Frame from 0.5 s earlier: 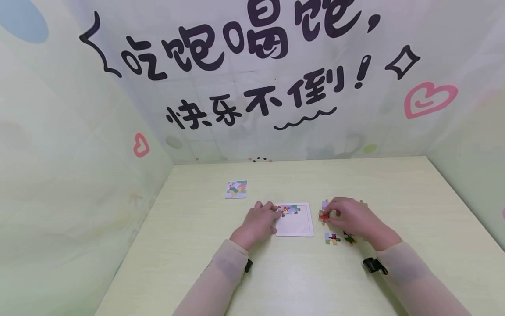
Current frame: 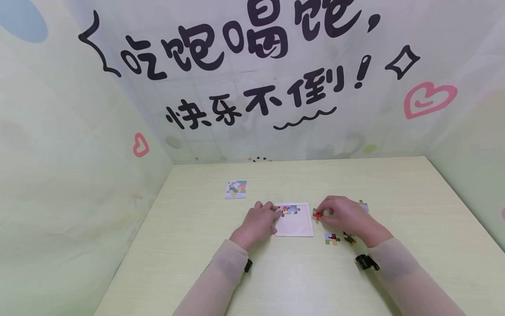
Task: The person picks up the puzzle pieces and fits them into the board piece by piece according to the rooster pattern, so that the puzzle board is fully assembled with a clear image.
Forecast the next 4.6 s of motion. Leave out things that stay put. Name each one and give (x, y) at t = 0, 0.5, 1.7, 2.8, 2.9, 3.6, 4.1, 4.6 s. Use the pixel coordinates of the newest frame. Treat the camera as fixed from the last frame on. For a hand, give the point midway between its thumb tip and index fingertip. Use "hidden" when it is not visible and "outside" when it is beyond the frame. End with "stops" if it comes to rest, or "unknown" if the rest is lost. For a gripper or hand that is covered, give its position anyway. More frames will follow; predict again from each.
red and green corner puzzle piece: (318, 214) (314, 213) (306, 210) stops
right hand: (321, 219) (317, 217) (309, 214) stops

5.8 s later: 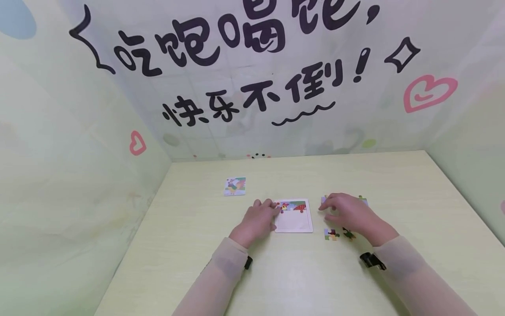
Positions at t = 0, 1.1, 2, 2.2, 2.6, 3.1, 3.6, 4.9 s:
blue, purple and yellow puzzle piece: (331, 233) (331, 233) (329, 233) (328, 232) (325, 230) (322, 228) (318, 225) (308, 221)
right hand: (326, 217) (331, 237) (332, 237) (331, 236) (328, 234) (325, 232) (320, 229) (311, 224)

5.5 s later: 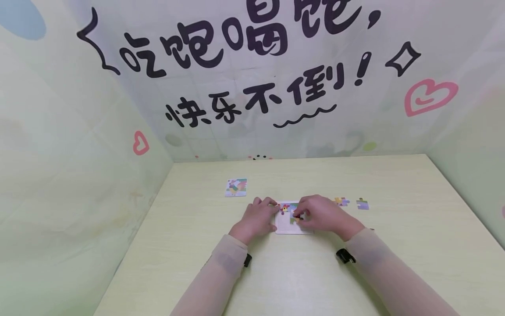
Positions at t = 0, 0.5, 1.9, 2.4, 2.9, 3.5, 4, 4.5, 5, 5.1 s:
blue, purple and yellow puzzle piece: (296, 219) (290, 218) (283, 216) stops
right hand: (297, 222) (290, 221) (285, 220) (286, 219) (297, 221) (301, 221) (305, 220) (320, 217) (334, 219) (337, 220)

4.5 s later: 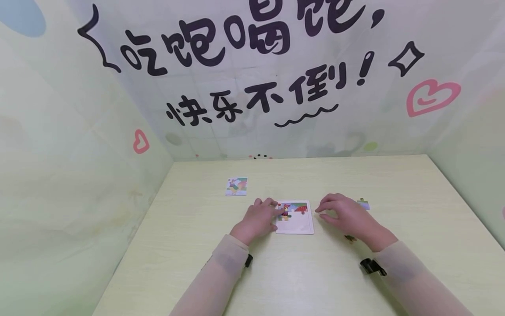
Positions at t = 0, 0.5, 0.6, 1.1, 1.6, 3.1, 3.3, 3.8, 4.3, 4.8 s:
dark green multicolored puzzle piece: (350, 238) (350, 238) (350, 238) (350, 238) (350, 238) (349, 235) (348, 234) (344, 233) (337, 231) (331, 230)
right hand: (321, 217) (335, 219) (338, 220) (346, 222) (349, 231) (351, 238) (352, 237) (348, 236) (341, 233) (336, 232)

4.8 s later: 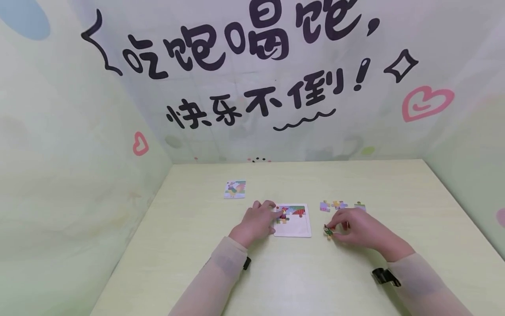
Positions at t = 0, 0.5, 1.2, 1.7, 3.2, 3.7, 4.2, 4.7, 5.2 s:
dark green multicolored puzzle piece: (328, 232) (323, 231) (316, 227) (310, 225) (293, 219) stops
right hand: (334, 234) (328, 233) (319, 229) (313, 227) (296, 223) (294, 223) (295, 222) (295, 222) (299, 221)

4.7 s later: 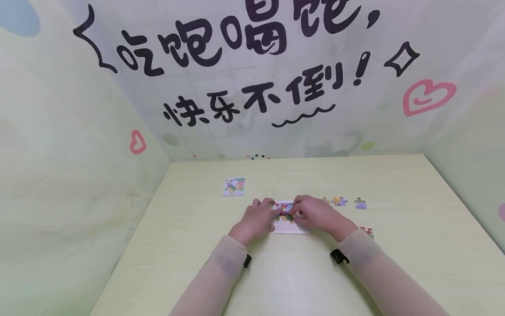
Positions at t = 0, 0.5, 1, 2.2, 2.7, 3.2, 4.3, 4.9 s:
right hand: (294, 220) (298, 218) (305, 219) (320, 219) (329, 220) (337, 219) (355, 224) (366, 229)

